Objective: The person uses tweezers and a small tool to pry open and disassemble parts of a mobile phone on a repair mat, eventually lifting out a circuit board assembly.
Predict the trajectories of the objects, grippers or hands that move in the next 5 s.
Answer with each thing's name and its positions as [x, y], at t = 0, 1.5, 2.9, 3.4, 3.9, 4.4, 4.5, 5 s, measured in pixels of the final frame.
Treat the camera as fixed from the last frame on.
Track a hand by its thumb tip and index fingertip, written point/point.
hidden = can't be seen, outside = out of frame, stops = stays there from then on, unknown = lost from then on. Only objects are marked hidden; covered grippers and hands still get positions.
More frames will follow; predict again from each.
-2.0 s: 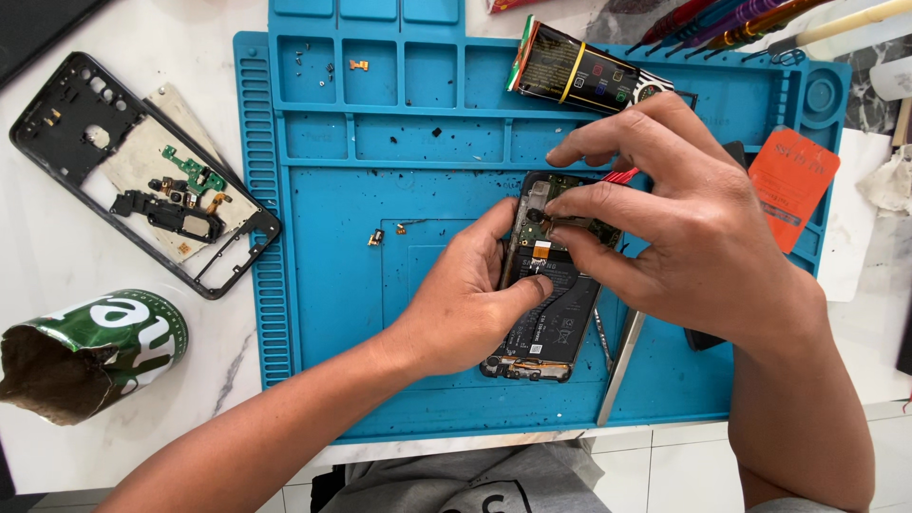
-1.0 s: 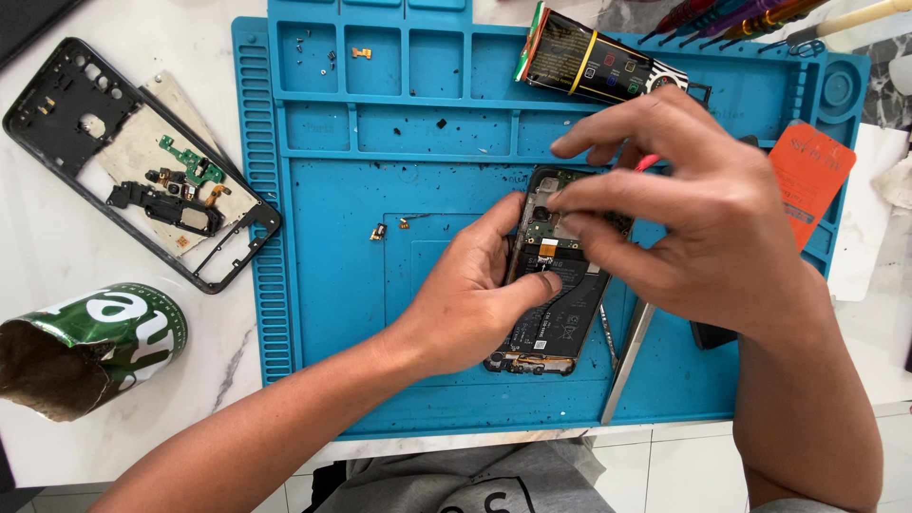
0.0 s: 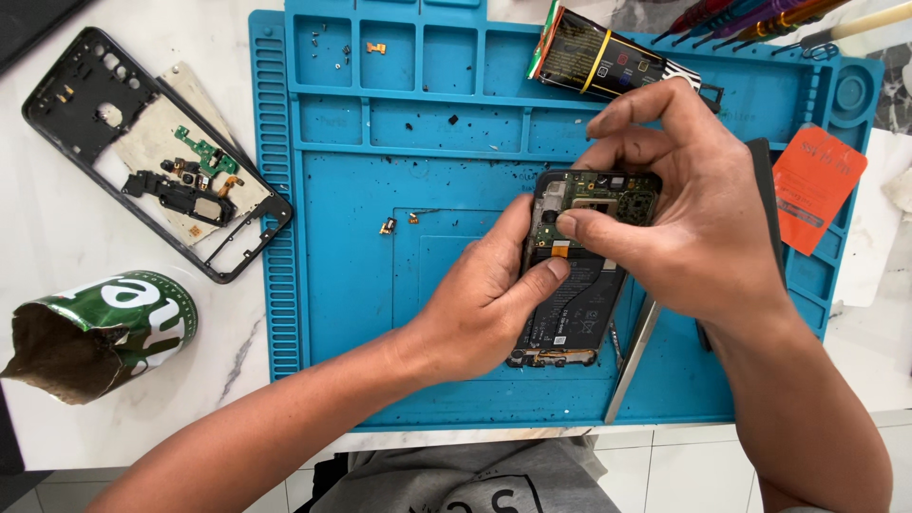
opened smartphone with exposed battery and board: [581, 268] [570, 305] [572, 269] [576, 273] stops
small black camera module with flex connector: [188, 177] [130, 198] [276, 142] [558, 206] hidden hidden hidden hidden
left hand: [564, 257]/[583, 205] [562, 239]/[584, 225] [566, 241]/[572, 232] [571, 247]/[589, 216] [573, 248]/[596, 207] [553, 208]/[600, 200] [553, 208]/[599, 208] [552, 211]/[598, 208]
right hand: [562, 216]/[602, 135] [184, 168]/[150, 175] [349, 146]/[355, 123] [571, 198]/[579, 200] [588, 169]/[592, 168] [591, 207]/[607, 145] [582, 213]/[599, 153] [579, 208]/[592, 163]

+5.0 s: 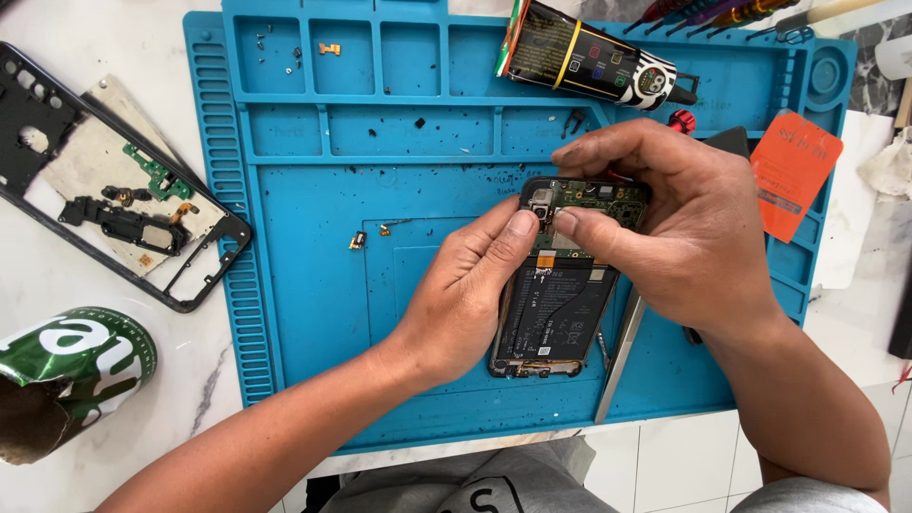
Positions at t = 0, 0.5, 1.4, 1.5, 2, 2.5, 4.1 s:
opened smartphone with exposed battery and board: [563, 278] [569, 284] [566, 281] [567, 281] [580, 289] [589, 300] [562, 286]
left hand: [531, 216]/[578, 210] [536, 230]/[575, 243] [528, 233]/[551, 263] [531, 237]/[550, 268] [539, 256]/[551, 283] [552, 270]/[573, 282] [549, 281]/[562, 237]
right hand: [559, 211]/[570, 163] [561, 219]/[595, 163] [570, 231]/[611, 158] [571, 231]/[615, 161] [576, 245]/[616, 176] [586, 252]/[637, 210] [613, 162]/[607, 90]

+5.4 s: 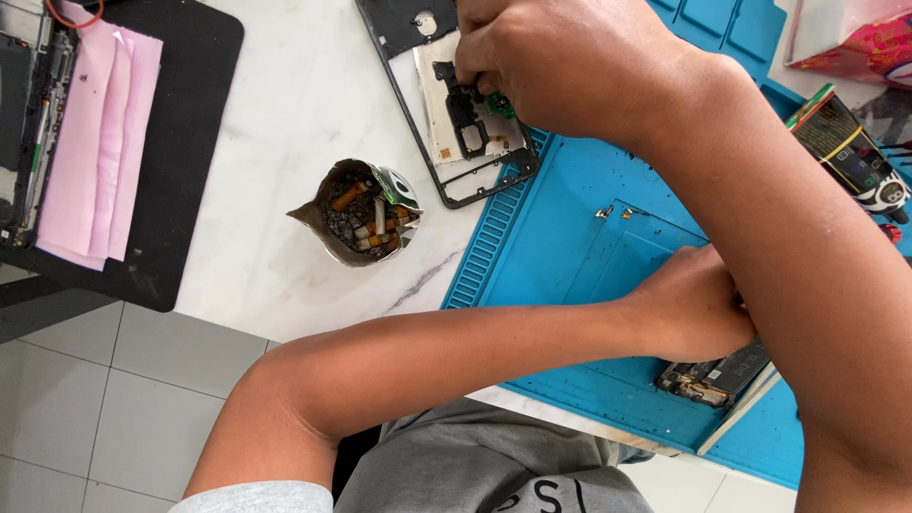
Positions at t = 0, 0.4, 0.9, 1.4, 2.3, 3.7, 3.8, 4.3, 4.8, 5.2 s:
opened smartphone with exposed battery and board: [734, 356] [732, 357] [759, 327] [746, 332] [783, 321] [813, 334] [811, 334] [795, 341] [783, 340] [800, 350]
tiny camera module with round lens: [472, 88] [470, 96] [729, 173] outside [835, 251] hidden hidden hidden hidden hidden
left hand: [743, 310]/[724, 308] [740, 308]/[721, 298] [771, 309]/[773, 270] [764, 310]/[783, 271] [790, 312]/[824, 261] [826, 270]/[772, 303] [827, 272]/[774, 304] [826, 287]/[823, 294] [820, 282]/[844, 255] [818, 331]/[837, 307]
right hand: [489, 62]/[474, 71] [495, 65]/[492, 82] [725, 179]/[744, 167] outside/[909, 275] [837, 243]/[839, 257] [854, 284]/[893, 279] [847, 284]/[890, 274] [822, 282]/[868, 263] [817, 286]/[877, 249] [837, 283]/[903, 270]

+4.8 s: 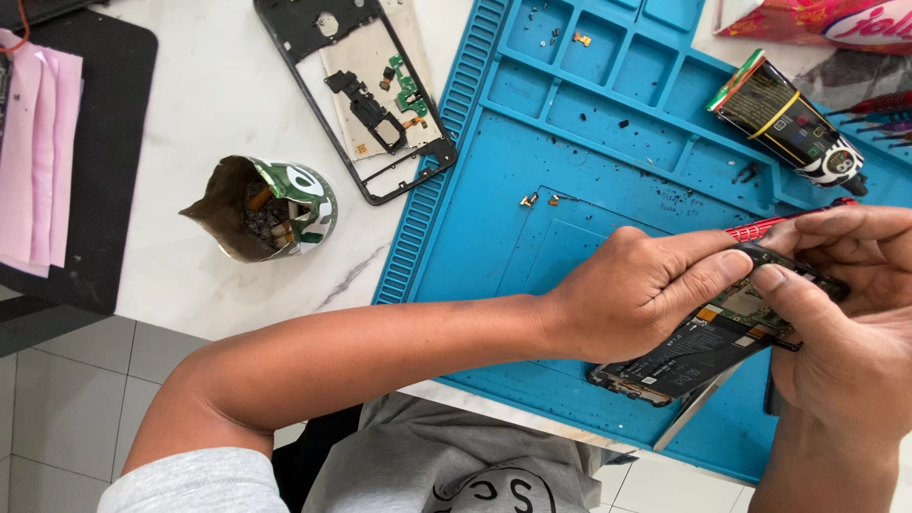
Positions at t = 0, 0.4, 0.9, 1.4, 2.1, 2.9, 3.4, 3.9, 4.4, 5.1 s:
opened smartphone with exposed battery and board: [720, 328] [732, 338] [727, 330] [695, 321] [678, 357] [710, 323] [708, 313] [718, 317] stops
small front camera module with copper flex: [388, 78] [388, 78] [388, 78] [388, 78] [397, 73] [616, 122] [797, 240] [817, 247] [807, 254] [783, 251]
left hand: [738, 264]/[775, 234] [742, 316]/[765, 290] [730, 314]/[771, 266] [717, 297]/[725, 264] [734, 287]/[708, 285] [722, 296]/[749, 264] [729, 291]/[757, 248] [736, 293]/[755, 255] [734, 294]/[750, 252] [733, 294]/[756, 247]
right hand: [760, 269]/[820, 227] [772, 265]/[840, 247] [758, 258]/[829, 226] [668, 96]/[681, 68] [419, 65]/[396, 58] [627, 119]/[643, 105] [799, 244]/[821, 244] [827, 247]/[821, 249] [804, 255]/[814, 252] [773, 252]/[798, 234]

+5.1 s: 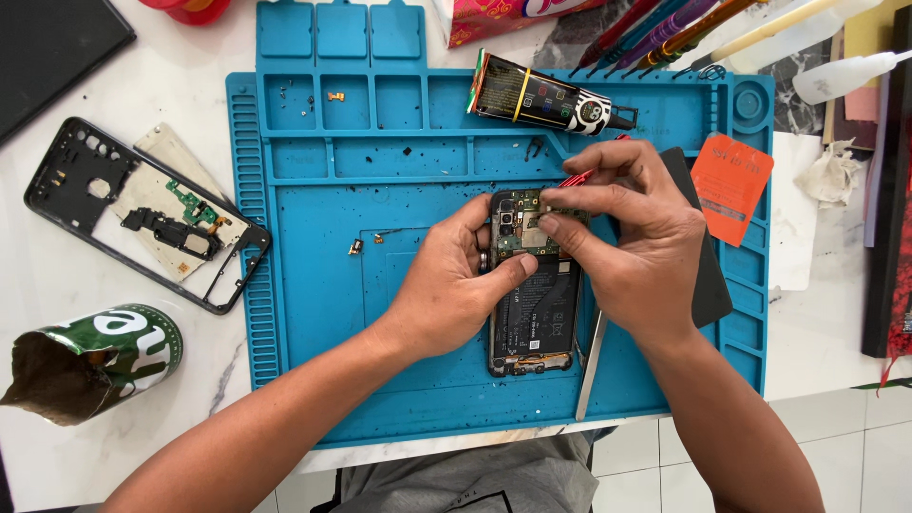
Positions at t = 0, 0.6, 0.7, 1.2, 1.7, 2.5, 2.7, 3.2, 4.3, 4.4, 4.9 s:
opened smartphone with exposed battery and board: [534, 282] [535, 282] [536, 283] [537, 283] [536, 283] [539, 284] [543, 285] [545, 287] [535, 318] [547, 315] [561, 302]
left hand: [537, 257]/[542, 209] [538, 258]/[540, 213] [539, 258]/[540, 217] [539, 259]/[539, 222] [539, 259]/[541, 216] [541, 264]/[545, 218] [544, 268]/[546, 222] [544, 273]/[543, 236] [522, 255]/[540, 217] [533, 257]/[546, 215] [554, 265]/[549, 230]
right hand: [542, 210]/[549, 189] [544, 206]/[546, 199] [548, 206]/[548, 197] [541, 207]/[551, 193] [557, 198]/[552, 185] [551, 208]/[584, 184] [563, 208]/[582, 191] [561, 215]/[593, 183] [363, 230]/[351, 246] [352, 243]/[361, 259] [345, 252]/[335, 257]

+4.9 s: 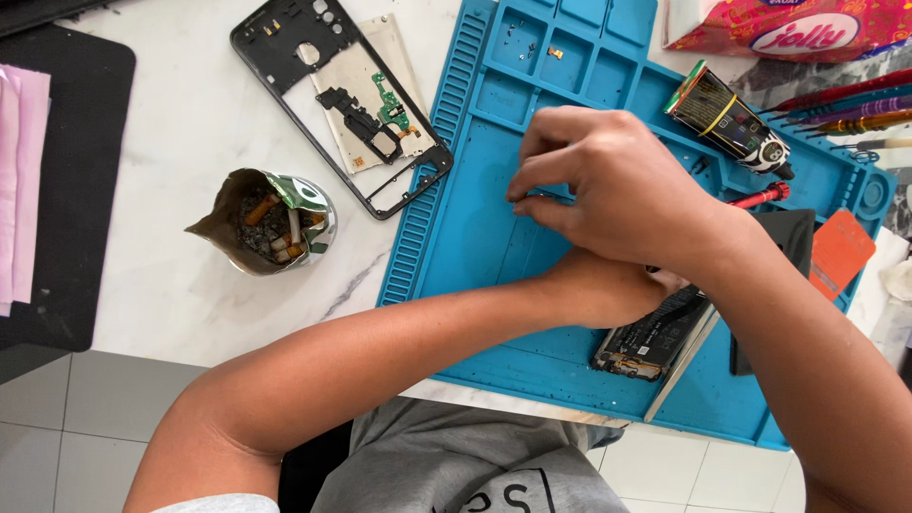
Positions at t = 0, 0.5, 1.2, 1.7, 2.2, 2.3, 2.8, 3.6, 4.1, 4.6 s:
opened smartphone with exposed battery and board: [665, 313] [663, 304] [662, 304] [663, 309] [667, 315] [660, 328] [673, 293] [689, 300] [700, 299] [702, 299]
small silver and black phone component: hidden hidden [536, 194] [528, 201] [577, 243] [589, 254] [666, 319] [766, 239] [761, 233] [765, 230]
left hand: [679, 278]/[668, 246] [684, 274]/[672, 257] [683, 273]/[666, 262] [684, 273]/[662, 256] [676, 280]/[688, 240] [674, 278]/[692, 241] [693, 273]/[671, 259] [701, 279]/[715, 241] [709, 280]/[718, 244] [710, 282]/[717, 246]
right hand: [523, 203]/[516, 204] [527, 198]/[522, 200] [555, 179]/[531, 188] [541, 202]/[532, 194] [520, 209]/[528, 219] [555, 227]/[561, 250] [677, 338]/[683, 328] [759, 247]/[795, 235] [761, 238]/[792, 230] [771, 227]/[794, 223]

